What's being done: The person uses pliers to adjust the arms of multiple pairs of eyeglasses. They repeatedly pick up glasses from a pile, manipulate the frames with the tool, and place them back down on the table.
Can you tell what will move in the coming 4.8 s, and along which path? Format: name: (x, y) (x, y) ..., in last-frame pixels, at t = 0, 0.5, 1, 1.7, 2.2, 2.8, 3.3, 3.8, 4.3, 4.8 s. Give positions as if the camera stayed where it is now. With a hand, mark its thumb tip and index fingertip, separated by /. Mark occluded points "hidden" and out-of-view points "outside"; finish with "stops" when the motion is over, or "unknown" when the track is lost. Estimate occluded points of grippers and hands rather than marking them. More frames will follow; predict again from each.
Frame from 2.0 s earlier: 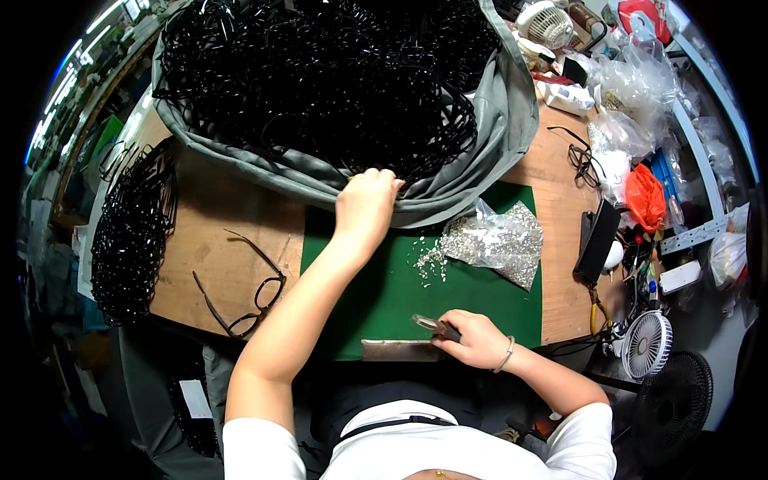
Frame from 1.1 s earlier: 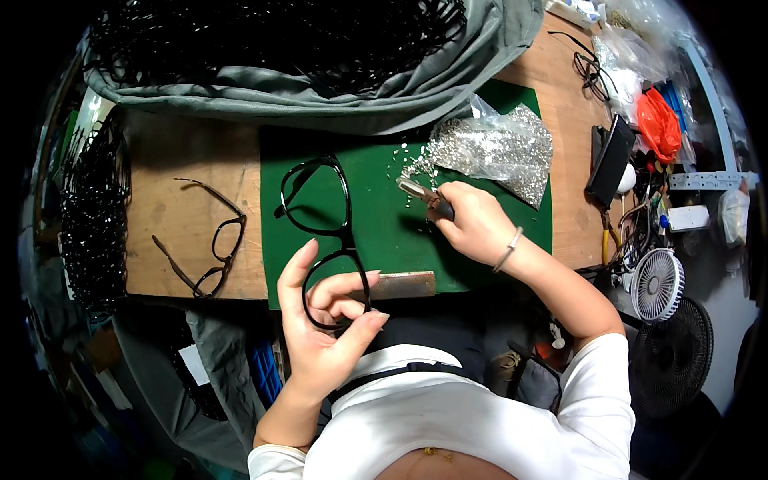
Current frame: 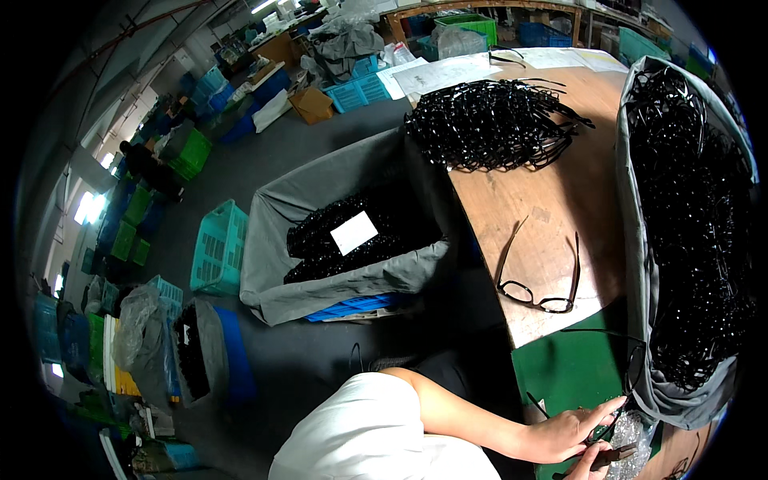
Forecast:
black eyeglass frame: (625, 394) (616, 406) (604, 400) (604, 404) (603, 404) (620, 393) (626, 380) (595, 394) (602, 411) (604, 396)
pliers with dark handles: (612, 456) (604, 453) (597, 461) (589, 451) (557, 470) (569, 445) (575, 439) (581, 455) (583, 453) (565, 461)
left hand: (579, 452)/(616, 395) (577, 452)/(612, 397) (560, 453)/(601, 395) (557, 455)/(598, 395) (557, 458)/(595, 385) (580, 439)/(618, 382) (578, 439)/(620, 367) (550, 449)/(595, 387) (552, 456)/(599, 401) (555, 452)/(596, 383)
right hand: (584, 441)/(592, 434) (581, 442)/(587, 430) (573, 451)/(578, 449) (574, 447)/(568, 444) (548, 473)/(544, 467) (564, 452)/(553, 448) (567, 449)/(575, 447) (568, 448)/(570, 447) (569, 448)/(561, 450) (554, 471)/(545, 464)

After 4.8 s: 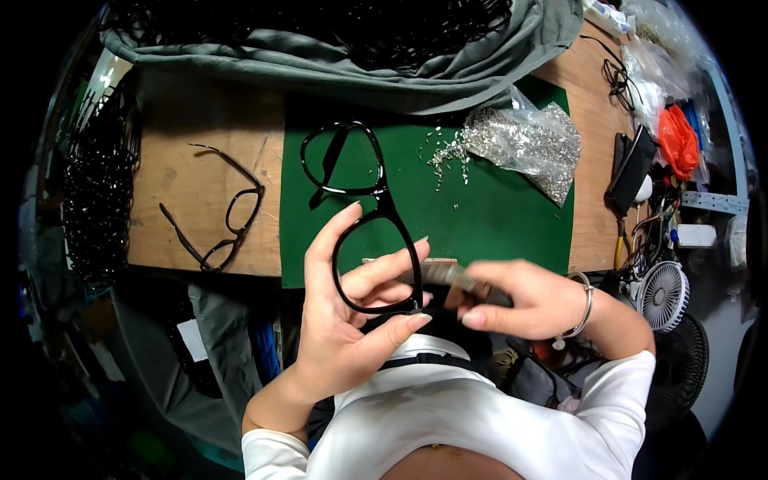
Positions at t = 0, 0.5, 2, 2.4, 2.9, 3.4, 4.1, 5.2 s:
black eyeglass frame: (383, 202) (411, 207) (422, 269) (427, 285) (424, 306) (424, 247) (416, 226) (428, 267)
pliers with dark handles: (468, 283) (450, 306) (481, 247) (478, 229) (478, 229) (461, 200) (490, 209) (481, 223)
left hand: (427, 319)/(352, 210) (444, 321)/(373, 208) (441, 309)/(420, 257) (438, 323)/(429, 265) (438, 341)/(431, 275) (433, 286)/(422, 238) (420, 258)/(410, 213) (445, 305)/(429, 254)
right hand: (465, 321)/(456, 307) (446, 331)/(464, 310) (442, 262)/(451, 255) (446, 260)/(441, 259) (452, 270)/(440, 258) (444, 228)/(447, 221) (489, 226)/(488, 210) (445, 244)/(444, 246)

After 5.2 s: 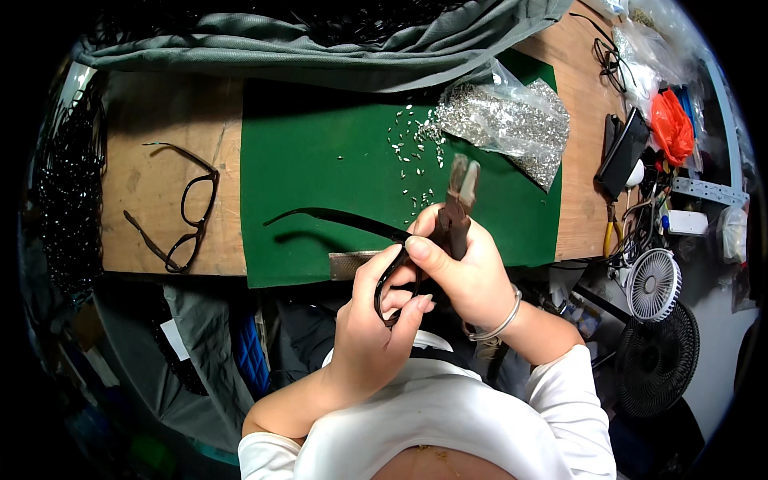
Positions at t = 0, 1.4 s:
black eyeglass frame: (396, 264) (386, 318)
pliers with dark handles: (455, 214) (432, 293)
left hand: (418, 304)/(398, 249) (399, 351)/(401, 298)
right hand: (412, 239)/(413, 240) (427, 313)/(446, 295)

